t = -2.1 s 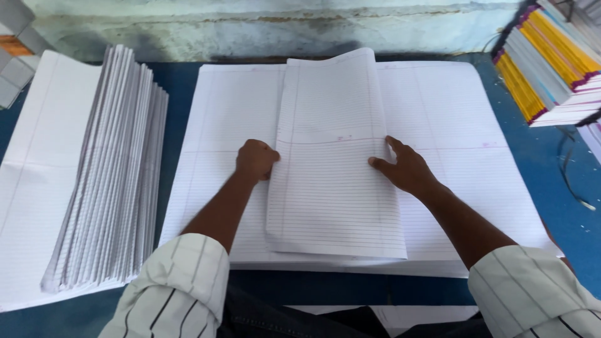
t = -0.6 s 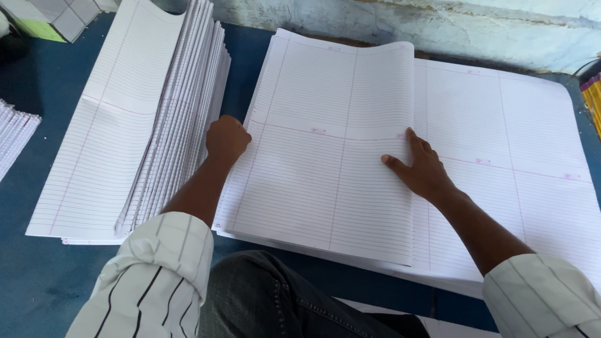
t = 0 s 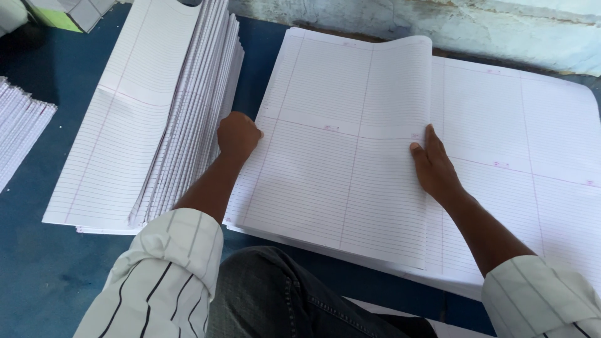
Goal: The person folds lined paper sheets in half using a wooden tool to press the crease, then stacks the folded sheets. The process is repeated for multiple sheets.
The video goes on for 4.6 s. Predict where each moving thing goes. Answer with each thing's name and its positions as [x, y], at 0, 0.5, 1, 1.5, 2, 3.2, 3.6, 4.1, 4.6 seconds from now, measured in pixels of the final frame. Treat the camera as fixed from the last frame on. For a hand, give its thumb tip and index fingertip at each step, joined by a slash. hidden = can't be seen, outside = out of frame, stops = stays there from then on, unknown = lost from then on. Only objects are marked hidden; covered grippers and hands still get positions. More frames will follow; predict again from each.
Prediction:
flat wooden creasing tool: hidden hidden hidden hidden hidden outside outside [570, 176] [477, 197]
left hand: [261, 132]/[252, 130] [261, 132]/[253, 131] [258, 130]/[247, 131] [297, 144]/[270, 133] [310, 142]/[326, 127] [326, 173]/[319, 128] [329, 172]/[320, 129] [333, 175]/[339, 129] [336, 175]/[341, 130]
right hand: [415, 143]/[432, 128] [411, 145]/[429, 127] [400, 153]/[422, 127] [398, 153]/[415, 129] [491, 165]/[494, 160] outside outside [493, 177]/[478, 149] [435, 200]/[413, 179]

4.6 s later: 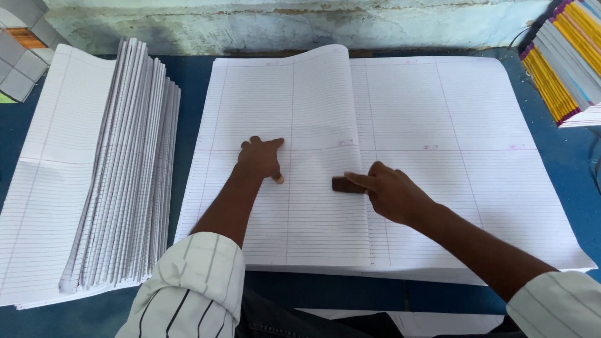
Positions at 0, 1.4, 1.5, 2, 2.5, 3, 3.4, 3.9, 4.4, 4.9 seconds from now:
flat wooden creasing tool: [362, 186] [352, 74] [352, 69] [353, 62] [355, 91] [359, 140] [363, 183] [375, 232] [381, 254] [409, 194]
left hand: [282, 185]/[279, 140] [277, 188]/[275, 136] [277, 188]/[276, 135] [273, 190]/[275, 134] [274, 185]/[274, 132] [278, 183]/[262, 163] stops
right hand: [368, 190]/[346, 174] [360, 84]/[353, 64] [360, 80]/[355, 60] [358, 73]/[358, 53] [363, 99]/[355, 82] [366, 147]/[353, 128] [372, 187]/[352, 170] [384, 233]/[359, 216] [389, 251]/[358, 238] [410, 199]/[397, 177]

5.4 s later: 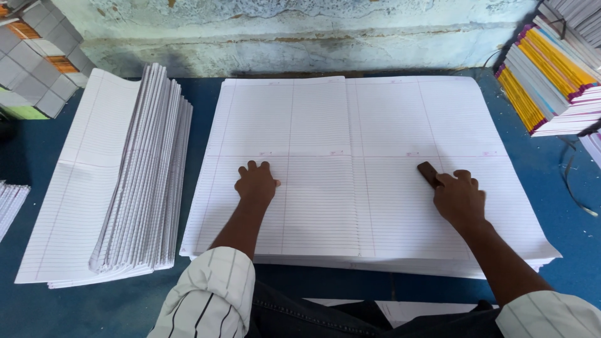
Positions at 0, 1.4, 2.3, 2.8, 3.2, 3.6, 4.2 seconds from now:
bunch of lined paper sheets: [279, 159] [284, 158] [341, 159] [325, 159] [319, 159] [315, 159] [308, 158]
flat wooden creasing tool: [436, 181] [445, 190] stops
left hand: [279, 183]/[264, 171] [257, 175]/[243, 163] [269, 178]/[266, 169] [271, 177]/[268, 170] [272, 177]/[269, 171] stops
right hand: [441, 188]/[442, 176] [352, 158]/[357, 168] [408, 153]/[415, 159] [337, 159]/[362, 165] [349, 167]/[356, 151] [337, 167]/[349, 147] [316, 166]/[331, 147]

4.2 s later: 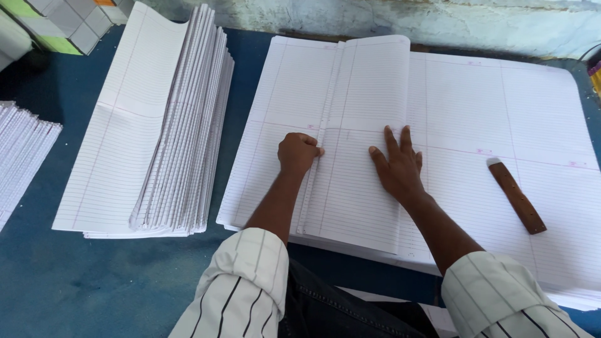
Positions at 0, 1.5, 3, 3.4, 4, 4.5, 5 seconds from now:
flat wooden creasing tool: [516, 196] [516, 196] [516, 196] [516, 196] [516, 199] [460, 151] [404, 167]
left hand: [323, 151]/[315, 145] [321, 152]/[315, 146] [318, 148]/[314, 143] [323, 147]/[327, 135] [336, 165]/[331, 150] [340, 169]/[331, 132] [339, 169]/[336, 122]
right hand: [372, 148]/[390, 129] [363, 152]/[382, 133] [348, 167]/[377, 137] [393, 144]/[408, 124] [503, 199]/[519, 185] [462, 156]/[455, 148] [400, 176]/[391, 155]

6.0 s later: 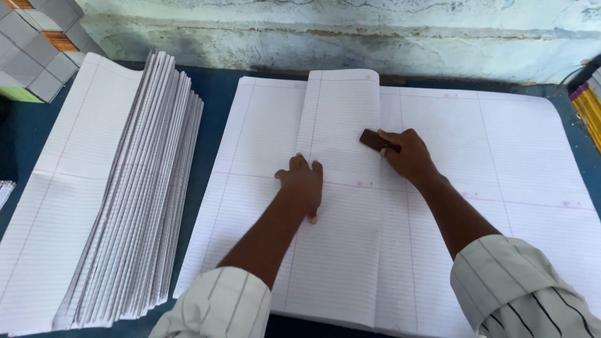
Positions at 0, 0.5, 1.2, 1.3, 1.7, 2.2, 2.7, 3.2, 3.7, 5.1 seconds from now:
flat wooden creasing tool: [383, 144] [384, 102] [389, 98] [388, 105] [384, 150] [388, 206] [392, 265] [397, 304] [456, 252] hidden
left hand: [312, 224]/[313, 161] [317, 194]/[314, 168] [315, 228]/[317, 162] [315, 227]/[317, 161] [312, 226]/[311, 166] [315, 220]/[299, 201] [319, 213]/[300, 202] [317, 211]/[300, 205] [315, 211]/[297, 202] [392, 240]/[363, 215]
right hand: [383, 152]/[379, 132] [383, 113]/[385, 94] [388, 108]/[391, 91] [387, 116]/[389, 98] [382, 159]/[379, 139] [385, 211]/[376, 191] [397, 268]/[377, 248] [400, 305]/[378, 287] [457, 255]/[440, 233] [600, 247]/outside

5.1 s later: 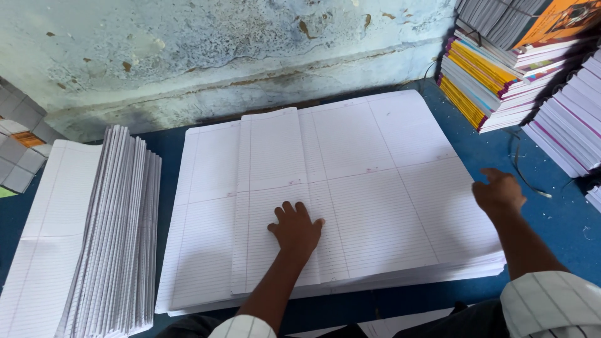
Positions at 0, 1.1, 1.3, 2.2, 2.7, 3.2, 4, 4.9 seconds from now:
bunch of lined paper sheets: [273, 190] [264, 179] [264, 166] [250, 194] [190, 175] [42, 203] [31, 240] [46, 244]
left hand: [321, 223]/[297, 211] [270, 174]/[265, 157] [255, 163]/[255, 149] [233, 215]/[215, 204] [171, 186]/[161, 170] [27, 220]/outside [17, 256]/outside [40, 249]/[26, 260]
right hand: [477, 187]/[483, 171] [306, 192]/[311, 200] [300, 183]/[305, 197] [270, 218]/[288, 204] [203, 202]/[221, 182] [46, 253]/[75, 213] [28, 279]/[67, 237] [36, 288]/[114, 243]

